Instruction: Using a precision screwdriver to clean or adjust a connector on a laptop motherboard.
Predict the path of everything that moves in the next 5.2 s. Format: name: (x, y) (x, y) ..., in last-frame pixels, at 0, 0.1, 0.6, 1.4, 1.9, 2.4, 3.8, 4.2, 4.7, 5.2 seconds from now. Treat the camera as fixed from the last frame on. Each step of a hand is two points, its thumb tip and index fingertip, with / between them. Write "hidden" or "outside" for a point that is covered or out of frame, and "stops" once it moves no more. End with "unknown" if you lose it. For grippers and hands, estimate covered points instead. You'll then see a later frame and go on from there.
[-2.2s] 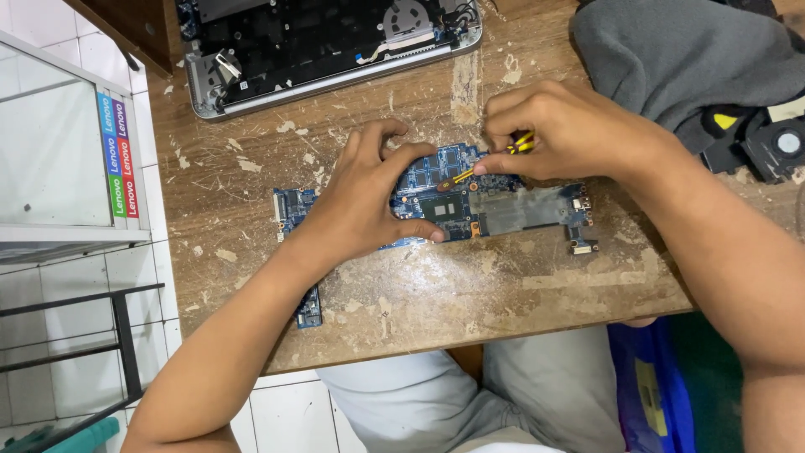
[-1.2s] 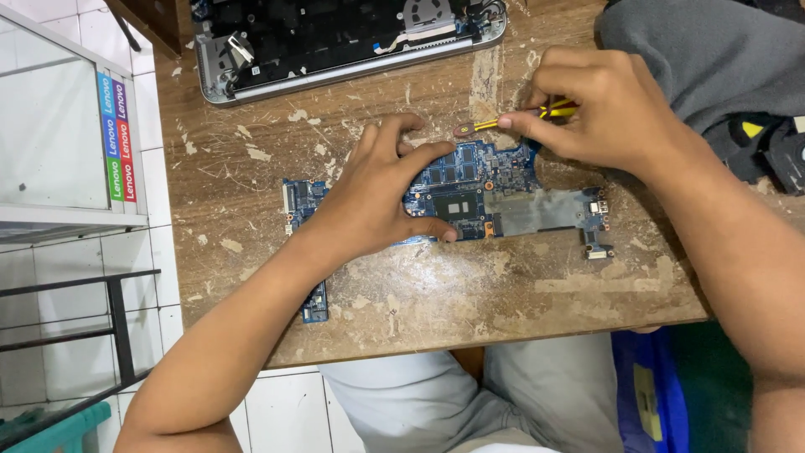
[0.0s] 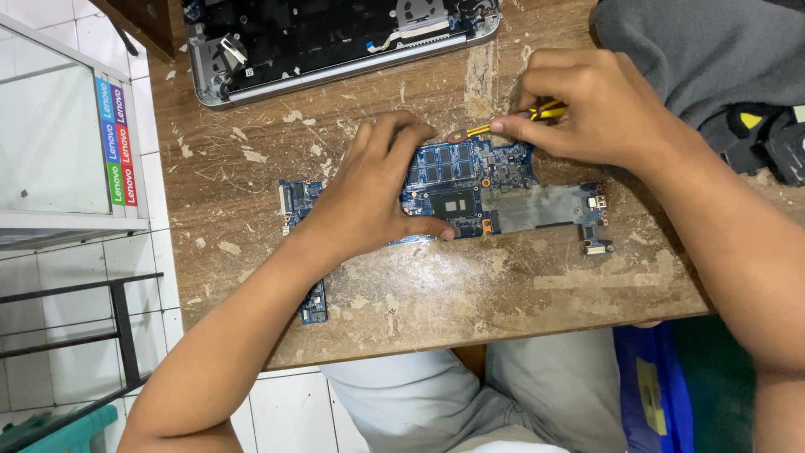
yellow toothbrush: (509, 122) (509, 125) (507, 128) (508, 127) (511, 157) (506, 155) (495, 144) (494, 142) (492, 145) (483, 148)
left hand: (456, 243)/(435, 134) (455, 242)/(435, 140) (453, 242)/(434, 144) (453, 241)/(438, 139) (455, 238)/(433, 142) (455, 240)/(433, 142) (455, 240)/(439, 143) stops
right hand: (496, 126)/(529, 113) (496, 129)/(529, 118) (495, 133)/(528, 120) (496, 134)/(525, 121) (495, 170)/(535, 158) (491, 169)/(521, 154) (479, 156)/(506, 144) (477, 152)/(504, 139) (475, 157)/(505, 143) (466, 159)/(497, 147)

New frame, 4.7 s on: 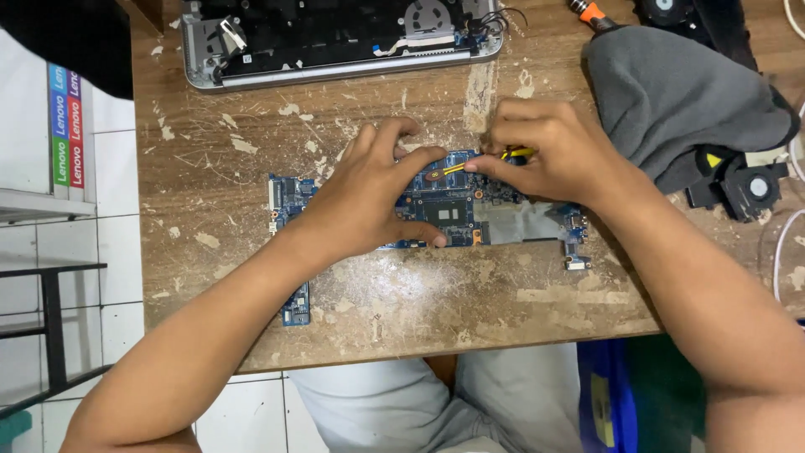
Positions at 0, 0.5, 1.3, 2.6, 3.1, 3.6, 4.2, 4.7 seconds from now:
yellow toothbrush: (487, 160) (478, 162) (468, 166) (450, 161) (455, 174) (464, 151) (440, 177) (450, 205)
blue laptop motherboard: (426, 213) (421, 211) (419, 211) (417, 212) (419, 212) (419, 213) (415, 211) (406, 217)
left hand: (446, 249)/(446, 151) (441, 247)/(441, 153) (443, 245)/(433, 155) (444, 250)/(432, 131) (447, 249)/(434, 131) (445, 250)/(434, 131) (450, 250)/(435, 134) (418, 220)/(431, 120)
right hand: (469, 169)/(499, 159) (460, 171)/(491, 162) (451, 175)/(487, 166) (432, 167)/(460, 159) (439, 183)/(468, 173) (445, 159)/(471, 152) (435, 174)/(423, 155) (425, 185)/(405, 159)

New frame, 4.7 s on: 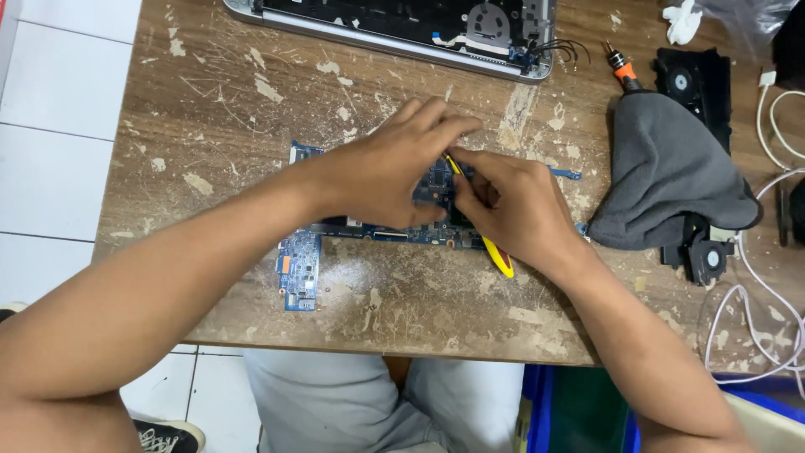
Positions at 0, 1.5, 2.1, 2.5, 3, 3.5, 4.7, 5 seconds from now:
yellow toothbrush: (477, 210) (489, 223) (494, 159) (488, 154) (494, 159) (494, 157) (496, 156) (486, 153)
left hand: (440, 218)/(479, 122) (419, 184)/(461, 133) (413, 149)/(460, 135) (411, 141)/(460, 134) (413, 142)/(461, 127) (415, 143)/(461, 130) (391, 154)/(442, 129) (394, 162)/(445, 130)
right hand: (457, 184)/(444, 153) (469, 222)/(455, 216) (462, 155)/(452, 157) (458, 158)/(450, 157) (459, 159)/(451, 162) (456, 158)/(450, 161) (490, 158)/(478, 151) (474, 159)/(470, 147)

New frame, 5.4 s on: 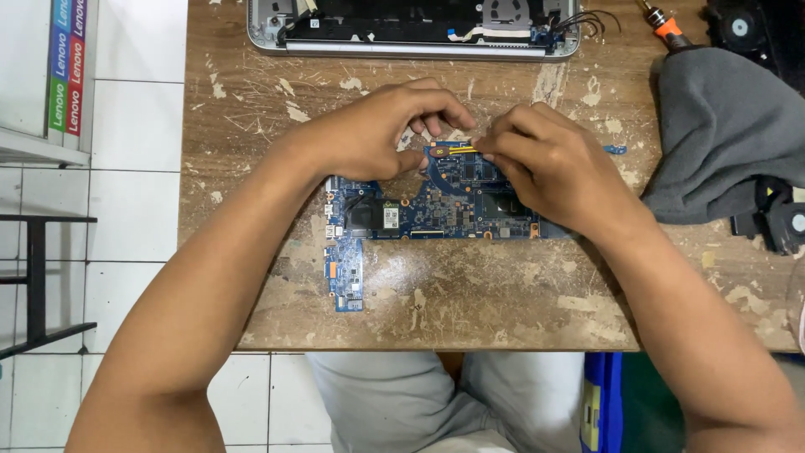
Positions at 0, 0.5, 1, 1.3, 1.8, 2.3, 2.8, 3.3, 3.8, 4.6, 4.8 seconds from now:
yellow toothbrush: (501, 148) (515, 149) (513, 137) (528, 135) (493, 140) (538, 136) (534, 127) (550, 139) (527, 136) (558, 136) (551, 141)
left hand: (419, 164)/(469, 131) (422, 169)/(471, 138) (423, 168)/(470, 133) (427, 179)/(474, 126) (428, 177)/(477, 126) (431, 177)/(480, 127) (431, 169)/(480, 123) (443, 157)/(479, 128) (445, 157)/(481, 127) (455, 162)/(456, 152) (459, 161)/(462, 150)
right hand: (492, 154)/(482, 149) (500, 157)/(500, 152) (497, 142)/(492, 134) (514, 142)/(512, 136) (474, 146)/(474, 136) (523, 141)/(519, 139) (518, 134)/(517, 125) (528, 143)/(532, 139) (498, 142)/(503, 134) (536, 137)/(541, 131) (528, 146)/(534, 137)

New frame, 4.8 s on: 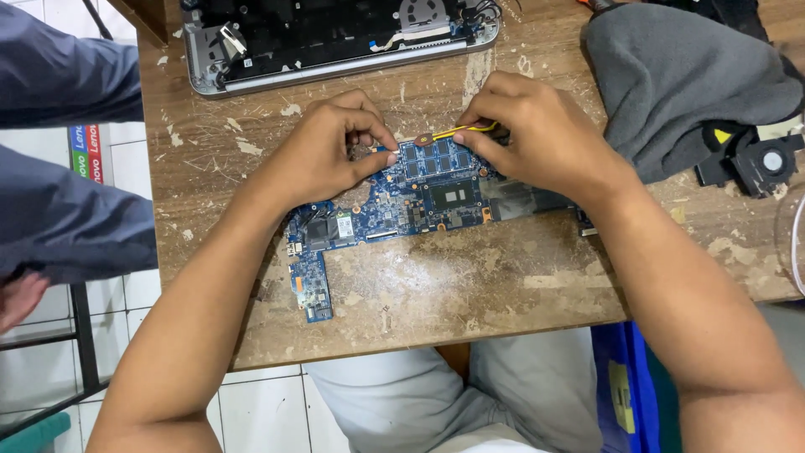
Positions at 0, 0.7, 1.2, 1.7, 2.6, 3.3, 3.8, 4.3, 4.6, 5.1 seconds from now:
yellow toothbrush: (481, 127) (463, 125) (449, 123) (451, 132) (481, 126) (518, 120) (530, 107) (486, 126) (469, 124) (518, 117)
left hand: (397, 163)/(396, 152) (392, 168)/(387, 137) (392, 167)/(389, 131) (391, 166)/(388, 128) (393, 166)/(390, 130) (390, 165)/(392, 133) (391, 165)/(393, 133) (389, 166)/(395, 130) (389, 167)/(395, 131) (395, 154)/(400, 137)
right hand: (459, 136)/(464, 127) (447, 131)/(437, 120) (440, 124)/(427, 121) (435, 134)/(426, 134) (469, 133)/(460, 125) (503, 129)/(494, 121) (515, 115)/(508, 110) (471, 131)/(463, 129) (447, 128)/(447, 122) (507, 120)/(496, 114)

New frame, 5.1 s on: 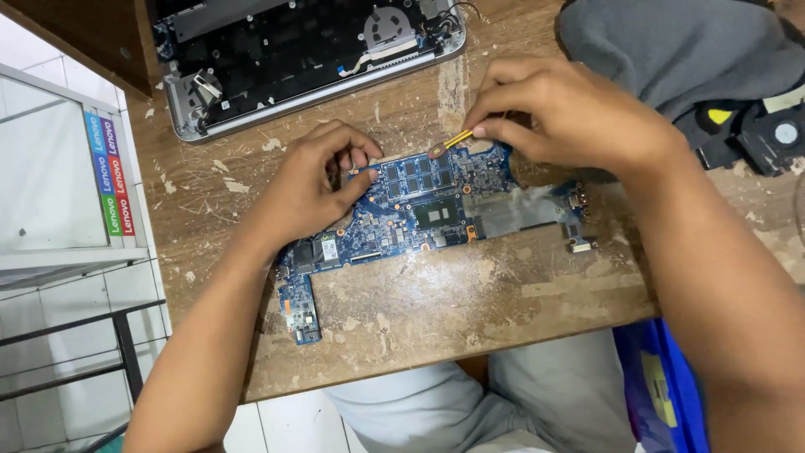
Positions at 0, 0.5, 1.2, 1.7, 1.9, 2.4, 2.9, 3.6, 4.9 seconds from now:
yellow toothbrush: (491, 126) (480, 144) (480, 144) (477, 156) (478, 141) (485, 159) (479, 146) (489, 149) (481, 153)
blue laptop motherboard: (413, 216) (413, 219) (412, 222) (410, 222) (409, 220) (409, 225) (407, 227) (406, 242) (408, 240)
left hand: (373, 178)/(377, 160) (373, 177)/(384, 159) (375, 180)/(395, 164) (375, 180)/(394, 164) (373, 184)/(395, 163) (364, 187)/(387, 173) (364, 184)/(388, 170) (426, 265)/(415, 169) (431, 272)/(427, 173)
right hand: (480, 131)/(469, 126) (468, 154)/(457, 151) (470, 157)/(458, 150) (466, 168)/(452, 165) (465, 154)/(450, 146) (468, 171)/(461, 171) (467, 158)/(457, 158) (471, 158)/(477, 153) (467, 165)/(482, 147)

